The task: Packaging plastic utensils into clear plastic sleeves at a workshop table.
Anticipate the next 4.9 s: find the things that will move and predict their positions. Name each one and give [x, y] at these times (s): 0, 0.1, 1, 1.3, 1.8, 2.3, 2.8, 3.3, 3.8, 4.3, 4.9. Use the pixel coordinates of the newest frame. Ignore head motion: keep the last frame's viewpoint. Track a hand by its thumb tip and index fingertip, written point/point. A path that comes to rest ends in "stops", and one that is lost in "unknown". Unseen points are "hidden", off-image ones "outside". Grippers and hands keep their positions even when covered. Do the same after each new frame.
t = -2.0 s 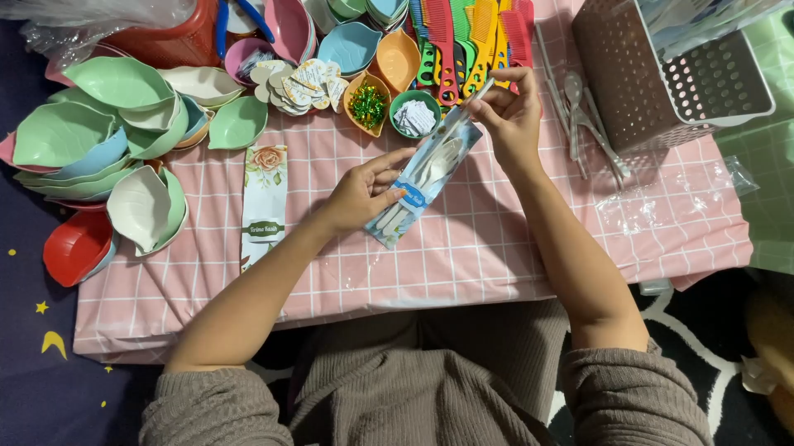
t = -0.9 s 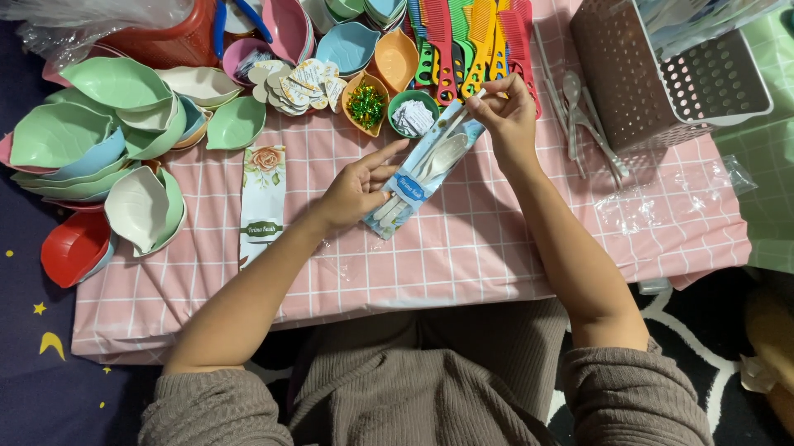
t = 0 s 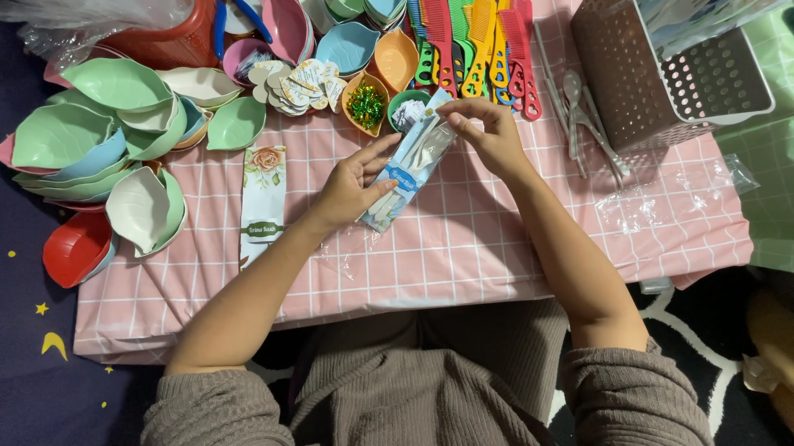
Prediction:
blue cutlery card in clear sleeve: [411, 161] [412, 160] [413, 155] [416, 157] [418, 167] [421, 170] [423, 174] [423, 174] [422, 175] [418, 172] [418, 169]
white plastic chopstick: [566, 121] [566, 121] [563, 104] [585, 98] [565, 76] [519, 83] [460, 122] [457, 125] [455, 128] [440, 136] [430, 148]
left hand: [396, 184]/[399, 134] [396, 184]/[399, 134] [395, 181]/[395, 132] [395, 182]/[397, 134] [398, 189]/[401, 140] [402, 192]/[409, 149] [404, 198]/[412, 151] [402, 196]/[410, 147] [403, 197]/[409, 148] [405, 196]/[408, 145] [392, 191]/[399, 135]
right hand: [443, 113]/[437, 106] [446, 109]/[442, 101] [565, 98]/[558, 89] [604, 62]/[609, 35] [595, 50]/[631, 23] [555, 57]/[583, 38] [488, 88]/[507, 67] [484, 96]/[501, 71] [483, 95]/[497, 74] [469, 103]/[482, 88] [471, 98]/[471, 86]

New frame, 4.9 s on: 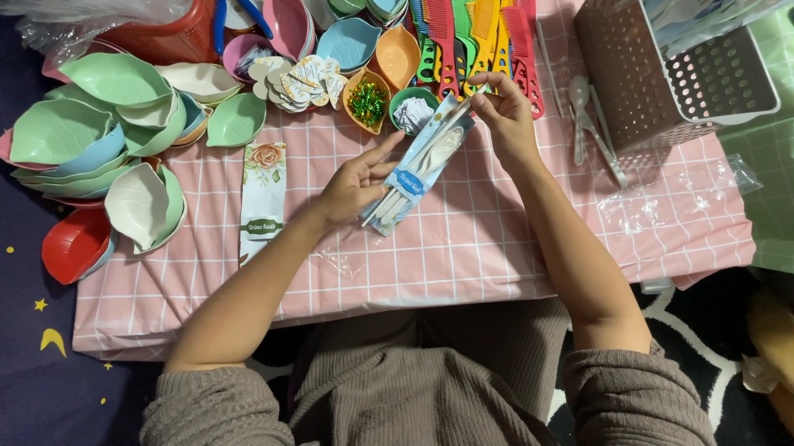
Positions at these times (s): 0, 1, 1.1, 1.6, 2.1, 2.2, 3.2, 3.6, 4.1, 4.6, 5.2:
blue cutlery card in clear sleeve: [418, 166] [419, 164] [417, 163] [414, 160] [417, 151] [418, 151] [396, 195] [394, 208] [395, 210] [397, 178] [358, 161]
white plastic chopstick: [431, 145] [416, 158] [413, 159] [403, 165] hidden hidden hidden hidden hidden hidden hidden
left hand: [391, 189]/[399, 132] [396, 187]/[399, 132] [394, 185]/[402, 131] [394, 184]/[400, 129] [397, 184]/[393, 125] [397, 185]/[394, 127] [405, 177]/[405, 151] [405, 174]/[407, 148] [402, 173]/[403, 133] [404, 172]/[401, 136] [358, 133]/[356, 103]
right hand: [473, 95]/[472, 83] [461, 105]/[464, 101] [459, 102]/[458, 98] [446, 117]/[440, 105] [463, 101]/[464, 77] [468, 100]/[466, 76] [431, 129]/[418, 120] [433, 133]/[413, 138] [426, 144]/[418, 133] [434, 105]/[426, 94] [370, 88]/[368, 76]

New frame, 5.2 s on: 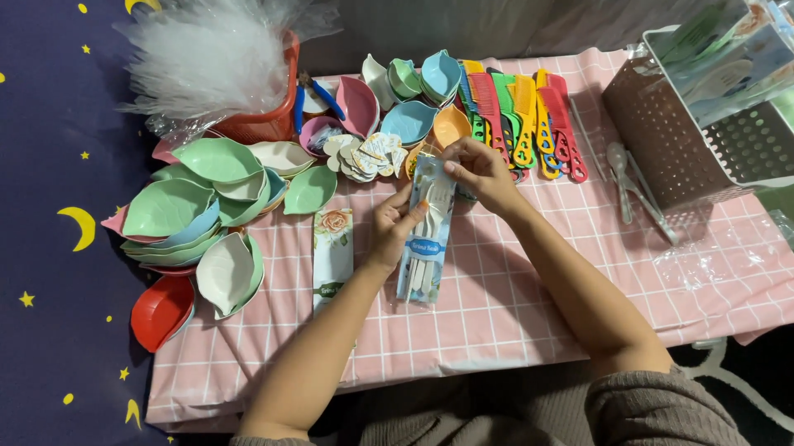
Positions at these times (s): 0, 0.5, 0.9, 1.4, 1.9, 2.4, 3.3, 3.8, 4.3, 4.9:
blue cutlery card in clear sleeve: [427, 229] [448, 202] [447, 206] [446, 209] [434, 193] [474, 151] [477, 160] [478, 167] [458, 170] [473, 182]
left hand: [428, 204]/[423, 178] [443, 215]/[442, 187] [446, 217]/[445, 187] [444, 217]/[444, 195] [433, 199]/[430, 181] [440, 227]/[428, 168] [447, 230]/[443, 175] [449, 231]/[442, 189] [444, 223]/[438, 208] [463, 222]/[461, 218]
right hand: [440, 165]/[436, 155] [482, 138]/[480, 135] [485, 137]/[479, 137] [485, 139]/[482, 146] [442, 180]/[439, 163] [489, 136]/[489, 130] [481, 150]/[507, 106] [476, 147]/[503, 115] [453, 166]/[470, 127] [505, 128]/[539, 79]

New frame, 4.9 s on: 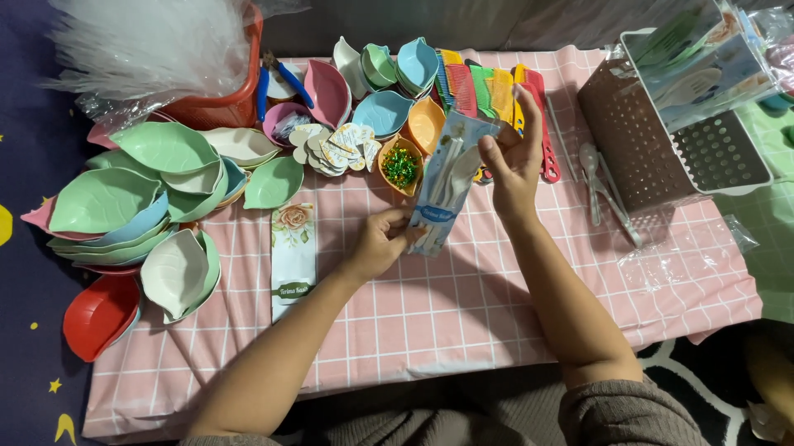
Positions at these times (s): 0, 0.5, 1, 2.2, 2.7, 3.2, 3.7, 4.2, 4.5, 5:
blue cutlery card in clear sleeve: [449, 183] [454, 190] [484, 198] [480, 140] [493, 172] [475, 170] [498, 154] [491, 195] [509, 191] outside
left hand: [438, 224]/[436, 220] [432, 232]/[441, 222] [433, 217]/[438, 200] [482, 89]/[463, 101] [486, 87]/[470, 82] [467, 88]/[466, 90] [494, 107]/[495, 98] [494, 103]/[481, 99] [506, 112]/[491, 114] [545, 246]/[539, 230]
right hand: [484, 129]/[521, 79] [498, 125]/[494, 124] [513, 129]/[508, 130] [506, 91]/[513, 42] [538, 89]/[552, 45] [497, 129]/[505, 89] [511, 113]/[519, 106] [528, 114]/[562, 146] [528, 114]/[533, 128] outside

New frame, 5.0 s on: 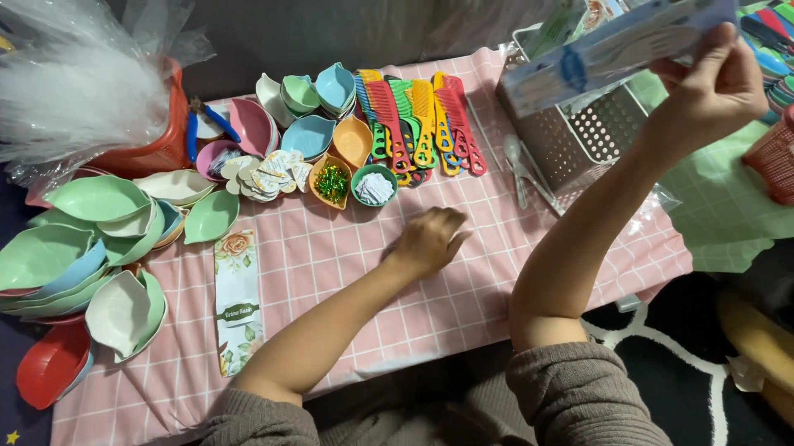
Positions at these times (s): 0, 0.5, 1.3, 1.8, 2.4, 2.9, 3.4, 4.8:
blue cutlery card in clear sleeve: [614, 56] [619, 54] [589, 63] stops
empty clear plastic sleeve: [645, 217] [645, 217] [645, 217] [645, 217] [645, 217] [645, 217] [645, 217] [593, 246]
left hand: [470, 233]/[465, 218] [472, 253]/[478, 232] [472, 255]/[478, 231] [472, 255]/[477, 232] [429, 272]/[431, 250] [426, 280]/[433, 252] stops
right hand: [723, 29]/[694, 31] [688, 34]/[665, 33] [607, 65]/[593, 69] [603, 62]/[631, 42] [486, 95]/[494, 77] [464, 155]/[469, 130] [462, 159]/[464, 137] [563, 307]/[549, 282]

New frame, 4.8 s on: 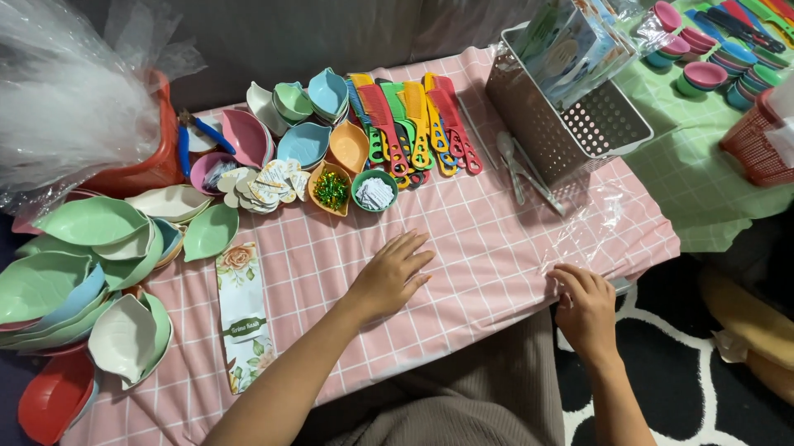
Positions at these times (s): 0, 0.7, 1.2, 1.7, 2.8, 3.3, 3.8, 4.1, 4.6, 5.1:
empty clear plastic sleeve: [589, 235] [400, 264] [382, 267] [467, 222] [381, 256] [403, 282] [397, 282] [404, 280] [397, 289] [393, 297]
left hand: [429, 277]/[433, 256] [411, 251]/[432, 234] [350, 207]/[361, 201] [357, 218]/[367, 213] [353, 212]/[346, 200] [361, 216]/[355, 221] [363, 212]/[355, 215] [358, 211]/[352, 216] [364, 213]/[363, 223] [358, 214]/[348, 225]
right hand: [565, 297]/[551, 273] [443, 334]/[428, 338] [436, 318]/[431, 330] [563, 182]/[582, 165] [369, 201]/[362, 192] [367, 204]/[361, 197] [363, 210]/[366, 207] [365, 207]/[365, 206] [366, 217]/[372, 217] [368, 210]/[369, 211]

